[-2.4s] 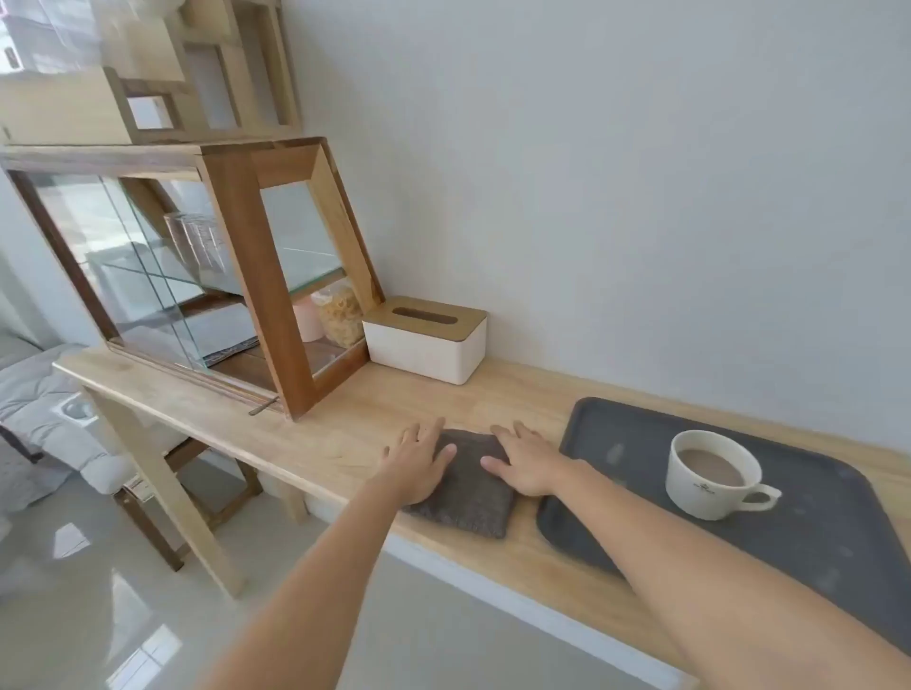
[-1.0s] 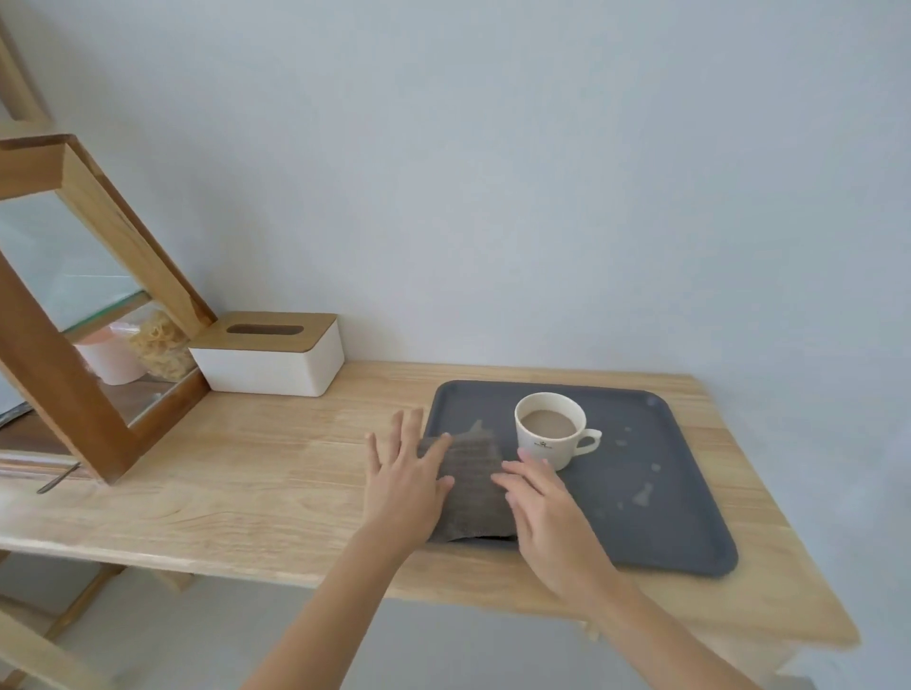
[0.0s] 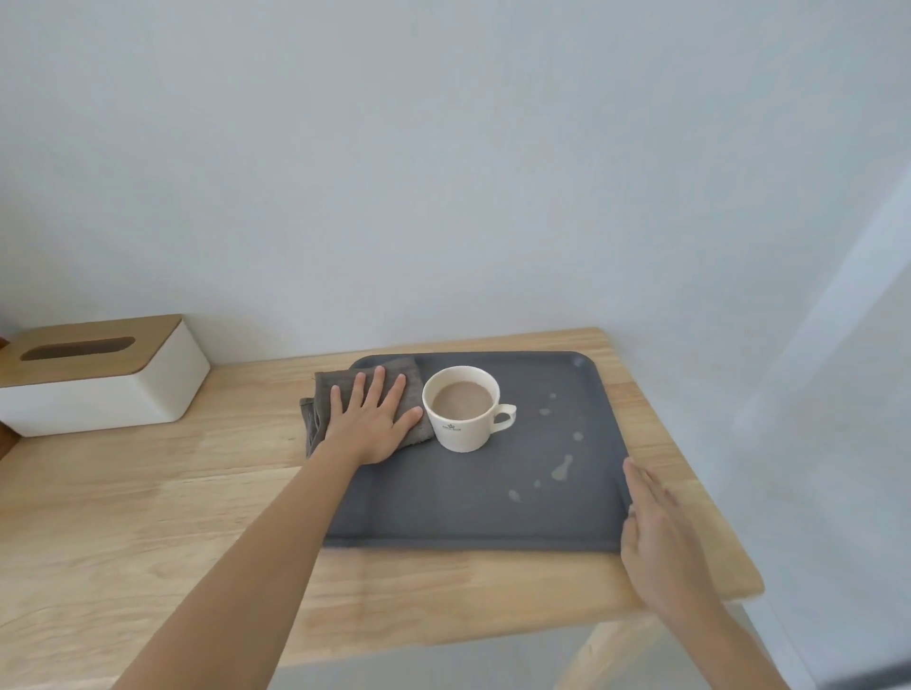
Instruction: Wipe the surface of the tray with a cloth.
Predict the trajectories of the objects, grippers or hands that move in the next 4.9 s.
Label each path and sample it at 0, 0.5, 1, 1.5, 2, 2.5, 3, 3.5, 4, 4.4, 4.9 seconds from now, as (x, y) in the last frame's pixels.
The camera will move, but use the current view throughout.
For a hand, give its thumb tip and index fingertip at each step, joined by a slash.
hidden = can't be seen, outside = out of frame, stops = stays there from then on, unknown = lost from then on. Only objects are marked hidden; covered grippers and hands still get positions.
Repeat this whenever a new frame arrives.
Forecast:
folded gray cloth: (364, 408) (351, 418) (352, 423) (353, 449) (351, 470) (355, 444) (339, 505) (341, 466) (329, 542) stops
white cup of coffee: (461, 408) (461, 408) (461, 408) (461, 408) (461, 408) (461, 408) (461, 408) (461, 408) (461, 408) (448, 424) (430, 413)
left hand: (415, 406)/(400, 374) (402, 417)/(384, 383) (404, 423)/(385, 388) (407, 445)/(389, 405) (406, 465)/(385, 420) (404, 442)/(388, 403) (398, 528)/(387, 460) (402, 488)/(379, 435) (394, 519)/(381, 484) (448, 465)/(417, 396) (427, 447)/(403, 388)
right hand: (640, 517)/(631, 463) (635, 509)/(623, 451) (620, 492)/(614, 431) (615, 488)/(614, 435) (602, 470)/(616, 427) (602, 470)/(614, 428) (603, 472)/(609, 428) (602, 470)/(612, 427) (593, 468)/(608, 427) (478, 450)/(495, 386) (458, 430)/(445, 394)

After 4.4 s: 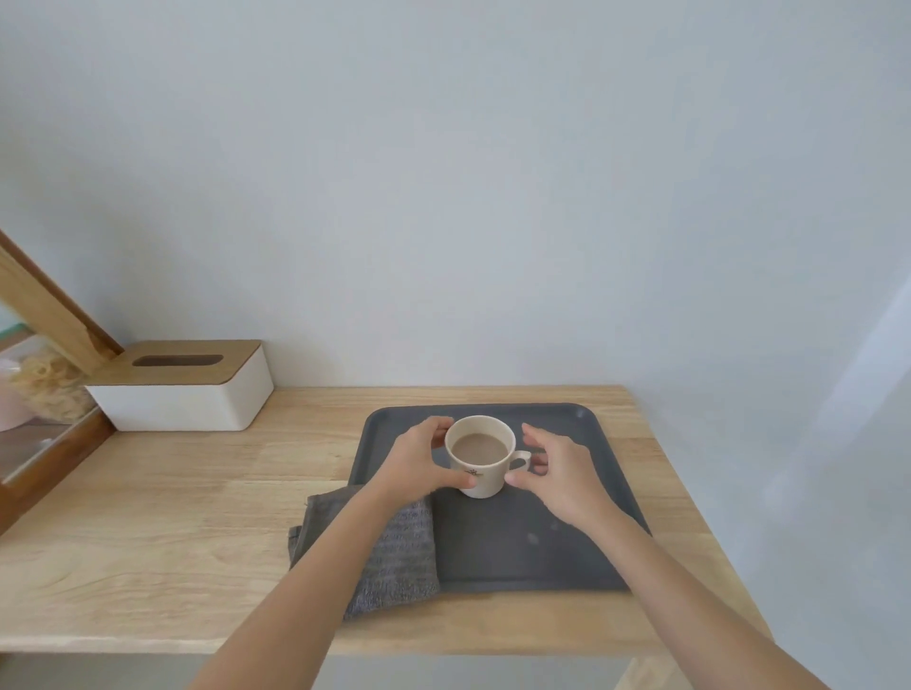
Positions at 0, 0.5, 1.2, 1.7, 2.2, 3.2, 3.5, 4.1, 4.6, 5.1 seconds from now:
folded gray cloth: (370, 548) (370, 548) (370, 548) (370, 548) (468, 522) (506, 447) (547, 463) (525, 460) (533, 452) (563, 459)
white cup of coffee: (480, 455) (465, 444) (398, 420) stops
left hand: (478, 488)/(455, 427) (461, 470)/(443, 418) (397, 442)/(382, 402) (345, 432)/(323, 403) (333, 497)/(328, 474) (425, 529)/(392, 490) (426, 523)/(391, 491) (426, 527)/(394, 490) stops
right hand: (506, 479)/(524, 425) (489, 459)/(480, 426) (422, 434)/(413, 407) (369, 501)/(381, 474) (482, 485)/(471, 459) (455, 441)/(460, 417) (487, 458)/(492, 430) (469, 462)/(482, 425) (478, 453)/(493, 419) (509, 458)/(522, 424)

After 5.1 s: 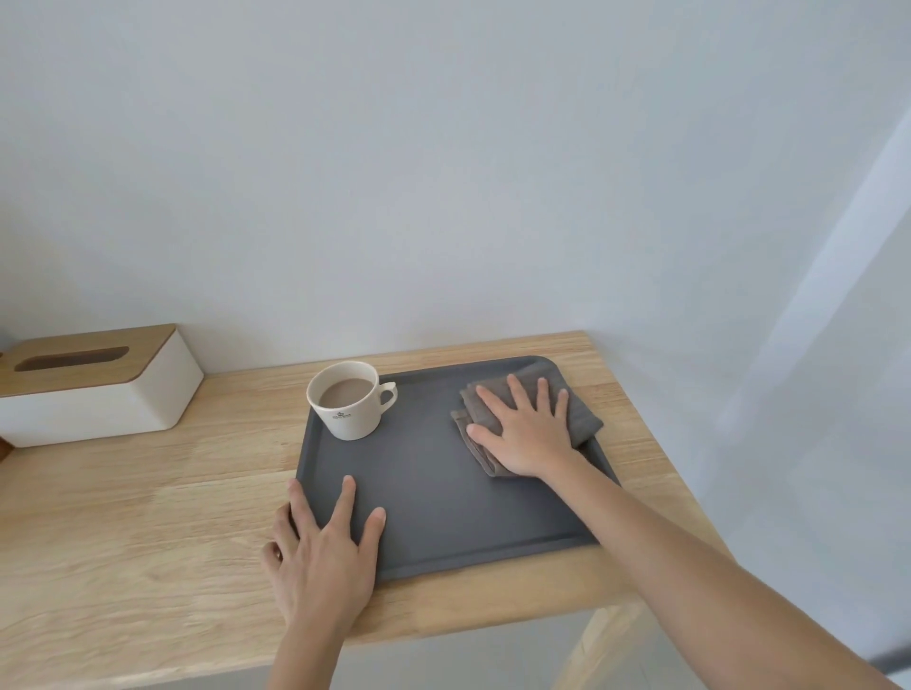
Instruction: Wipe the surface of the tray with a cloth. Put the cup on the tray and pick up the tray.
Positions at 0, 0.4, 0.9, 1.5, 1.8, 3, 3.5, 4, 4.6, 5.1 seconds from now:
folded gray cloth: (527, 417) (505, 485) (555, 487) (498, 440) (259, 499) (159, 549) stops
white cup of coffee: (346, 400) (346, 400) (346, 400) (346, 400) (346, 400) (353, 399) (435, 404) (442, 421) (442, 424) (486, 411)
dark gray tray: (451, 461) (451, 461) (451, 461) (451, 461) (451, 461) (451, 461) (451, 461) (451, 461) (452, 463) (489, 461)
left hand: (378, 509)/(349, 476) (377, 508)/(346, 476) (387, 493)/(356, 456) (467, 432)/(470, 415) (230, 472)/(221, 474) (354, 433)/(333, 390) (442, 437)/(411, 393) (448, 459)/(417, 410) (317, 466)/(307, 442) (352, 436)/(341, 407)
right hand: (470, 423)/(482, 385) (458, 513)/(448, 459) (595, 492)/(644, 469) (528, 387)/(542, 355) (297, 502)/(289, 430) (375, 428)/(373, 392) (463, 433)/(457, 404) (467, 452)/(463, 416) (576, 426)/(575, 398) (639, 430)/(638, 410)

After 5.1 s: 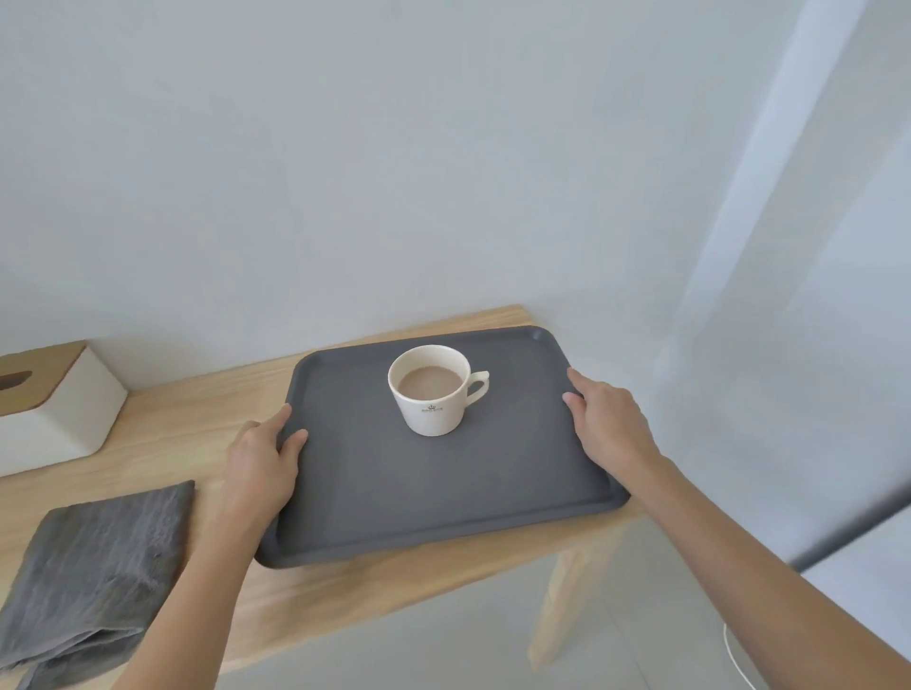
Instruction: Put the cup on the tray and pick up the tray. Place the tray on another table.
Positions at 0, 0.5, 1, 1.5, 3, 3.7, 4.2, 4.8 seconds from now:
white cup of coffee: (431, 390) (652, 380) outside outside outside outside outside outside
dark gray tray: (438, 437) (635, 436) outside outside outside outside outside outside
left hand: (298, 431)/(284, 404) (499, 365)/(492, 335) (889, 421)/(876, 385) outside outside outside outside outside
right hand: (573, 388)/(572, 370) (865, 461)/(854, 444) outside outside outside outside outside outside

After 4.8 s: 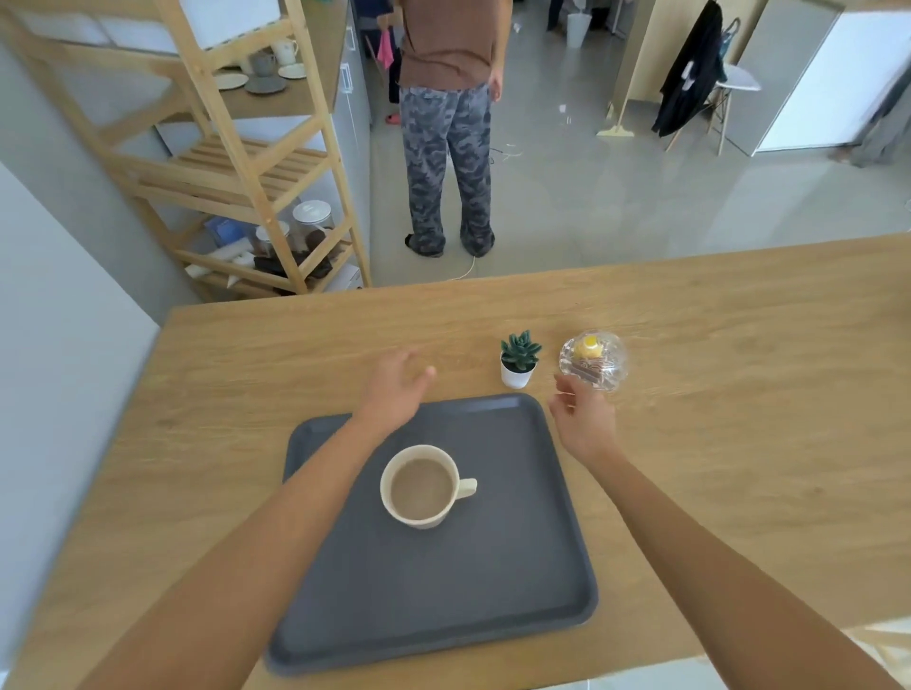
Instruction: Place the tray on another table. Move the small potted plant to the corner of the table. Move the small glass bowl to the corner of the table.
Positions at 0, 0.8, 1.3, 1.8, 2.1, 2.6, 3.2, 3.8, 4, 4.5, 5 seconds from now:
small succulent in white pot: (520, 360) (374, 317) (192, 328) (178, 310) stops
small glass bowl: (594, 361) (594, 361) (594, 361) (594, 361) (594, 361) (594, 361) (598, 362) (558, 342) (480, 321) (217, 357) (175, 365)
left hand: (430, 370)/(423, 351) (359, 327)/(360, 315) (164, 342)/(166, 327) (172, 333)/(164, 312) (179, 330)/(184, 321) (444, 285)/(436, 291) (614, 336)/(581, 352) (562, 324)/(546, 332) (478, 301)/(465, 314) (204, 345)/(199, 357) (158, 346)/(174, 361)
right hand: (559, 398)/(557, 377) (386, 334)/(377, 314) (201, 344)/(204, 329) (178, 327)/(182, 309) (215, 317)/(215, 300) (518, 290)/(502, 282) (634, 345)/(622, 372) (576, 327)/(574, 343) (495, 302)/(500, 325) (226, 330)/(248, 354) (177, 336)/(206, 357)

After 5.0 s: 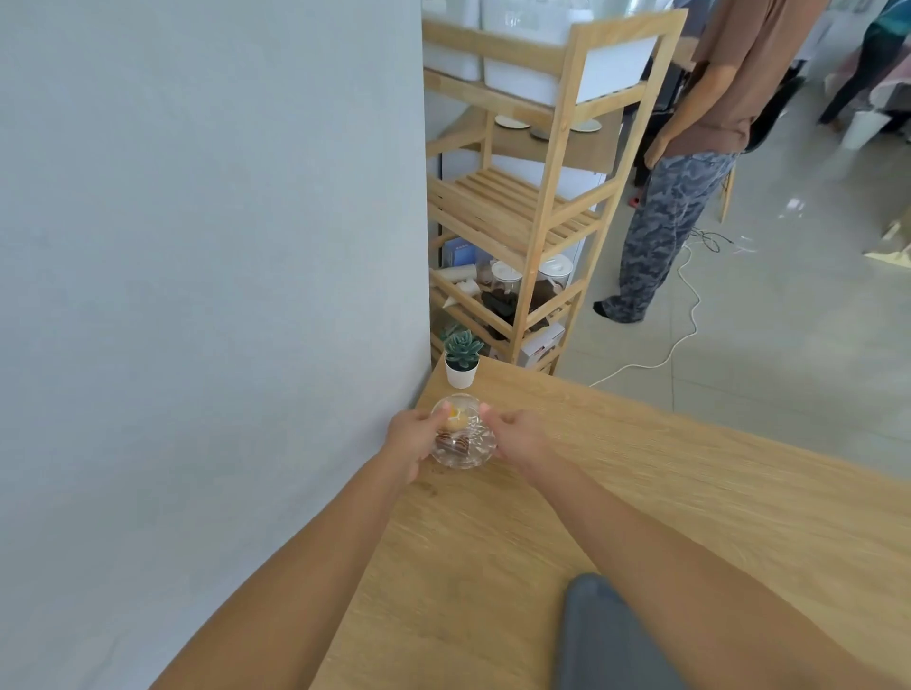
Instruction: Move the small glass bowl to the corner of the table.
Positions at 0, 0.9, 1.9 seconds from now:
small glass bowl: (461, 431) (458, 426) (538, 566)
left hand: (450, 403)/(450, 417) (433, 395)/(412, 391) outside
right hand: (477, 403)/(482, 427) (503, 394)/(506, 392) outside

